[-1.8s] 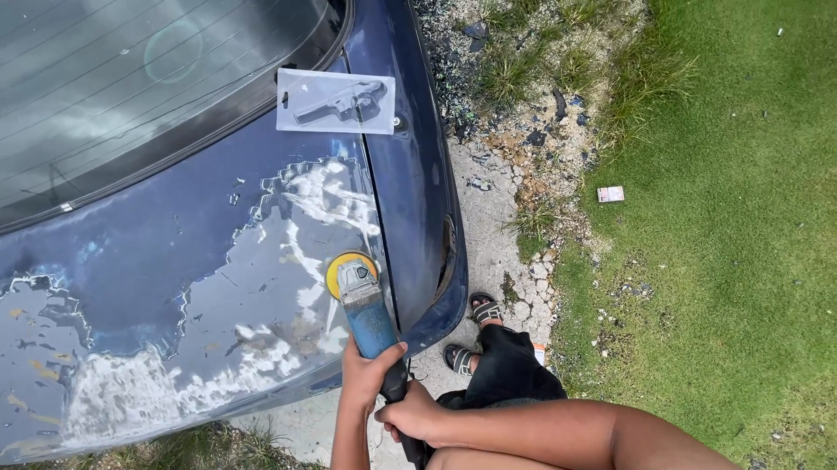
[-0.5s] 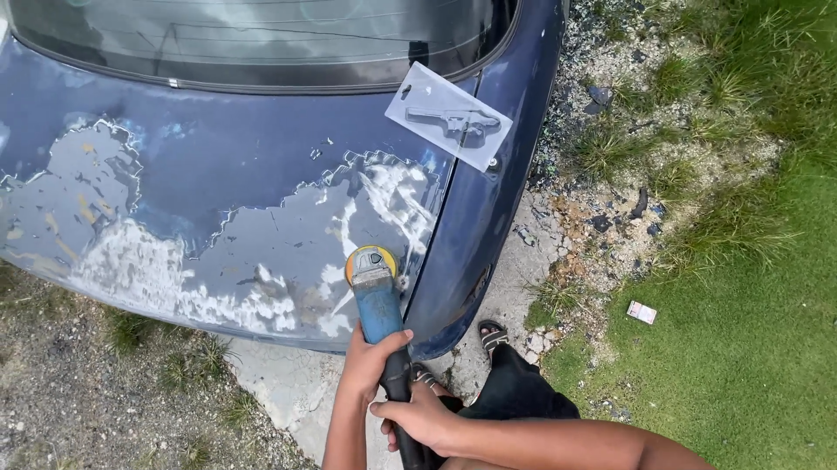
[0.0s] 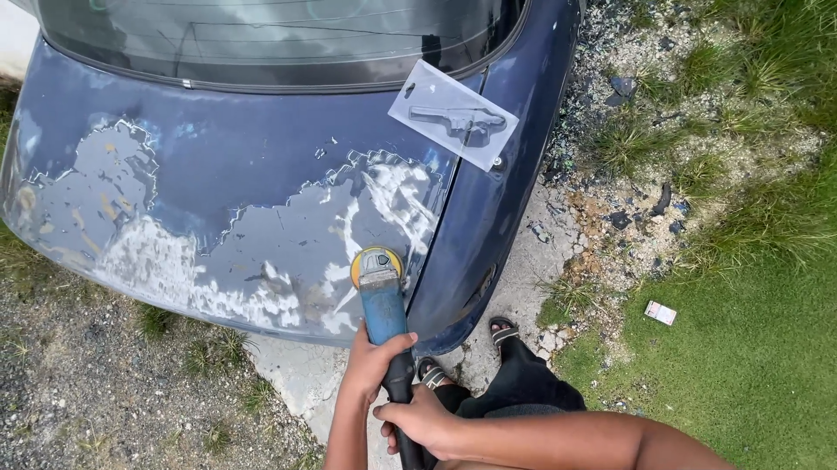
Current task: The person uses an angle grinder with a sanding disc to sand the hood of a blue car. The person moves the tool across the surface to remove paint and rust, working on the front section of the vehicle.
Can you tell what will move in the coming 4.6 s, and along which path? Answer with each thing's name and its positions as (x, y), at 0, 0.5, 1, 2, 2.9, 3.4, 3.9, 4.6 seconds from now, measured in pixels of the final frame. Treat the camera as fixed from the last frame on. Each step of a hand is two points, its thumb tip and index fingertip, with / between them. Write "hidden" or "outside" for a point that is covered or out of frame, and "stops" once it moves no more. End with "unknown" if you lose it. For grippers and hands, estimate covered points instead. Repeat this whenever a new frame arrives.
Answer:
blue angle grinder with yellow sanding disc: (385, 317) (394, 323) (385, 321) (392, 320) (384, 319) (386, 325) (367, 317) (361, 314)
left hand: (413, 336)/(391, 318) (422, 343)/(400, 324) (413, 345)/(392, 327) (418, 347)/(399, 325) (410, 345)/(391, 323) (412, 354)/(392, 330) (394, 342)/(373, 325) (394, 320)/(373, 314)
right hand: (377, 411)/(378, 413) (380, 422)/(383, 427) (370, 422)/(377, 425) (365, 421)/(370, 428) (359, 419)/(364, 424) (357, 425)/(358, 428) (361, 419)/(363, 426) (393, 389)/(395, 359)

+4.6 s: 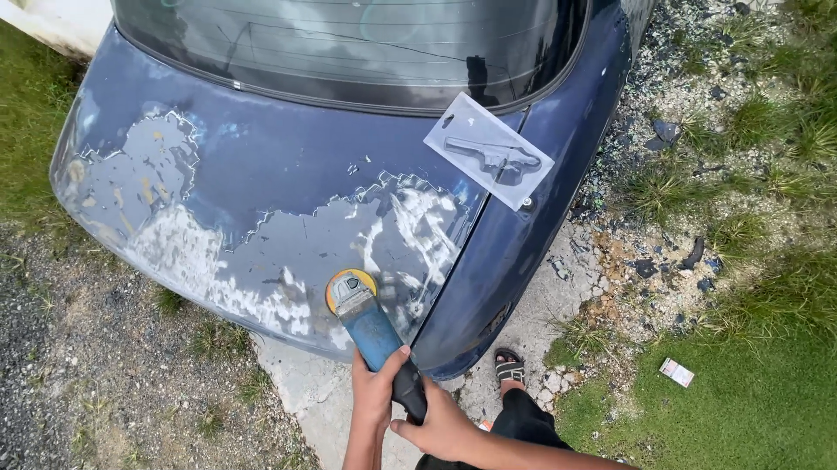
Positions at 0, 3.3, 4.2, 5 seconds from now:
blue angle grinder with yellow sanding disc: (374, 336) (440, 325) (437, 316) (436, 324)
left hand: (406, 347)/(386, 337) (413, 331)/(419, 322) (415, 325)/(423, 320) (409, 332)/(418, 325)
right hand: (394, 418)/(401, 385) (462, 420)/(493, 397) (448, 419)/(470, 399) (458, 427)/(483, 402)

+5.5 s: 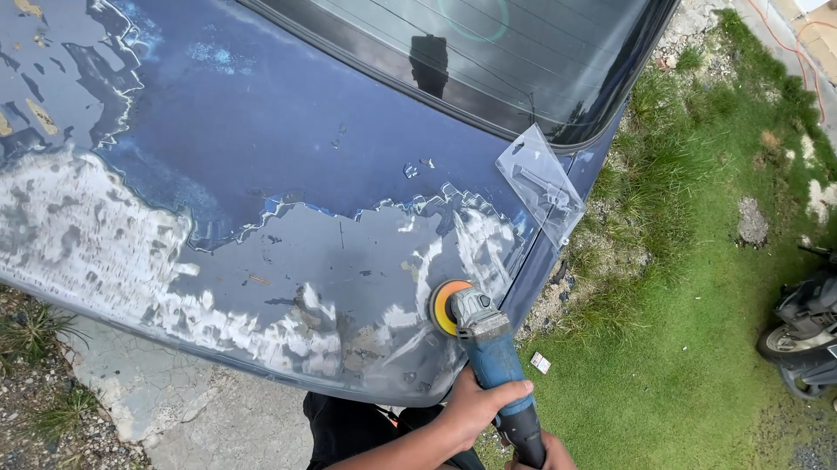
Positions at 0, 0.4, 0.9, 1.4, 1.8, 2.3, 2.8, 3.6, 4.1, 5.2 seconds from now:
blue angle grinder with yellow sanding disc: (496, 360) (426, 363) (461, 353) (474, 354) (476, 349) (477, 349) (477, 355) (479, 353) (477, 357) (443, 416)
left hand: (530, 387)/(514, 376) (472, 384)/(449, 371) (498, 374)/(479, 365) (508, 372)/(492, 365) (510, 368)/(494, 361) (510, 366)/(499, 364) (513, 374)/(497, 366) (515, 371)/(500, 365) (515, 375)/(498, 367) (473, 414)/(452, 401)

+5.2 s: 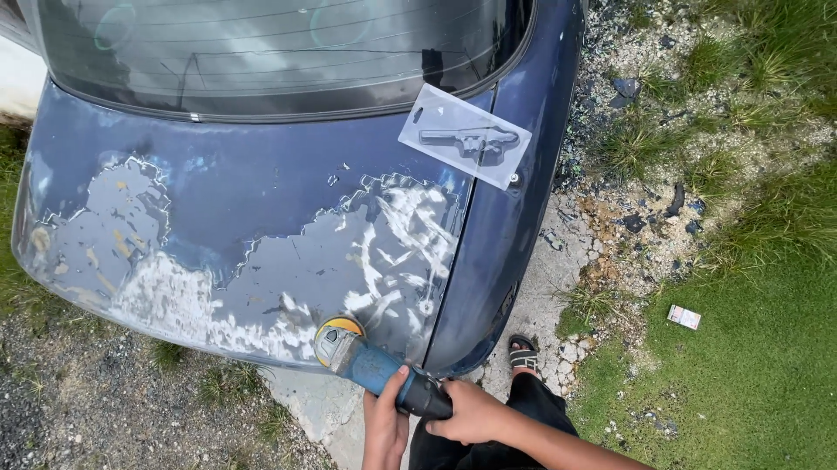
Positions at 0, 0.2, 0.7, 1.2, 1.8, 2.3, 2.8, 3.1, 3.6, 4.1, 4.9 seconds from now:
blue angle grinder with yellow sanding disc: (381, 372) (372, 395) (349, 413) (444, 387) (433, 374) (431, 372) (433, 372) (435, 364) (442, 362) (454, 385) (273, 394)
left hand: (405, 367)/(401, 360) (395, 394)/(392, 382) (366, 436)/(368, 414) (439, 433)/(441, 401) (427, 413)/(431, 388) (427, 411)/(430, 390) (428, 412)/(430, 391) (432, 404)/(436, 381) (440, 403)/(442, 381) (428, 433)/(428, 398) (299, 392)/(285, 389)
right hand: (428, 426)/(438, 409) (429, 442)/(443, 428) outside outside (442, 468)/outside (438, 465)/outside (440, 468)/outside (443, 459)/outside (447, 456)/outside outside/(494, 465) (321, 449)/(318, 415)

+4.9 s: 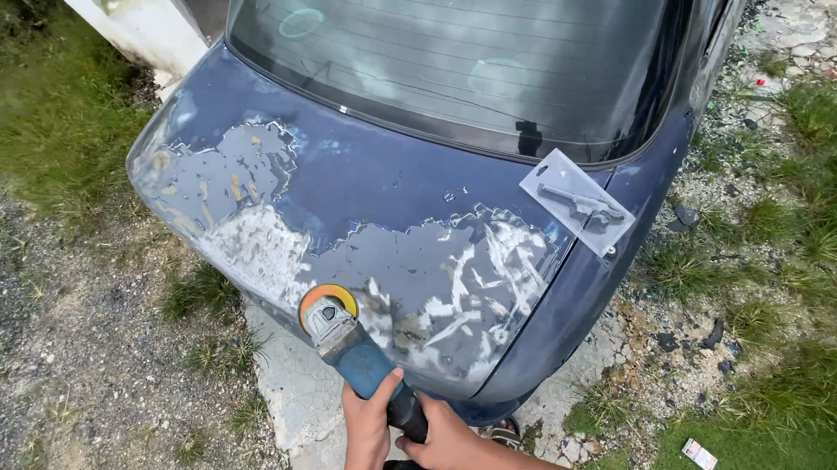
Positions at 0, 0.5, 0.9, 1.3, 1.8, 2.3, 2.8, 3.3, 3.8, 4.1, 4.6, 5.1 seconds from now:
blue angle grinder with yellow sanding disc: (365, 366) (327, 351) (310, 317) (325, 323) (320, 324) (323, 331) (313, 328) (318, 328) (294, 321) (295, 321) (300, 323) (311, 324)
left hand: (396, 371)/(375, 365) (356, 353)/(343, 350) (327, 332)/(323, 337) (336, 339)/(335, 340) (332, 342)/(329, 342) (334, 348)/(330, 347) (327, 344)/(328, 341) (327, 348)/(326, 342) (306, 338)/(302, 340) (309, 339)/(305, 338) (315, 342)/(310, 343) (325, 342)/(323, 339)
right hand: (397, 435)/(393, 402) (358, 418)/(360, 402) (299, 389)/(318, 380) (306, 396)/(318, 387) (297, 395)/(319, 375) (297, 398)/(325, 374) (290, 394)/(312, 371) (295, 406)/(308, 398) (274, 395)/(294, 389) (275, 394)/(294, 386) (279, 396)/(294, 386) (294, 400)/(311, 386)

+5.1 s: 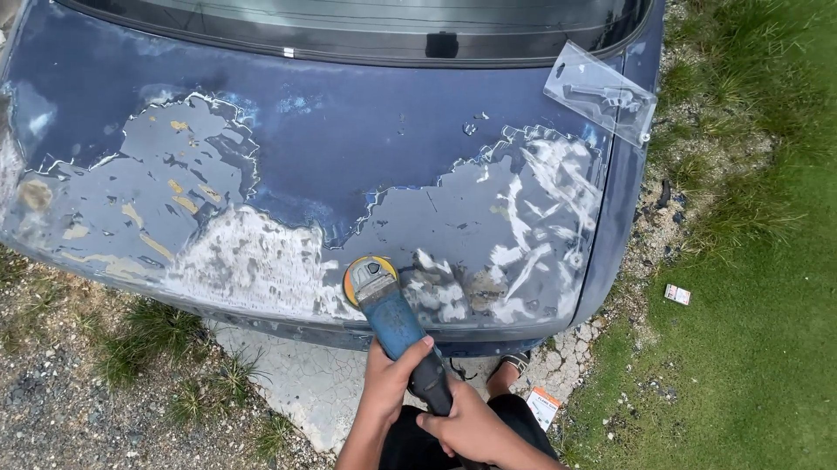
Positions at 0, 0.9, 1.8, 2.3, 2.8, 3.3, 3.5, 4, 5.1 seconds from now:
blue angle grinder with yellow sanding disc: (395, 325) (468, 263) (457, 274) (482, 263) (488, 254) (441, 299) (447, 305) (486, 270) (495, 257)
left hand: (432, 339)/(420, 336) (501, 280)/(475, 267) (490, 291)/(462, 281) (520, 275)/(488, 267) (524, 268)/(489, 262) (477, 306)/(449, 296) (484, 307)/(467, 302) (522, 278)/(491, 273) (534, 266)/(495, 262)
right hand: (419, 415)/(422, 390) (458, 350)/(461, 338) (479, 363)/(480, 346) (503, 350)/(502, 342) (514, 342)/(511, 332) (497, 375)/(483, 342) (501, 378)/(497, 355) (505, 356)/(517, 361) (517, 346)/(525, 350)

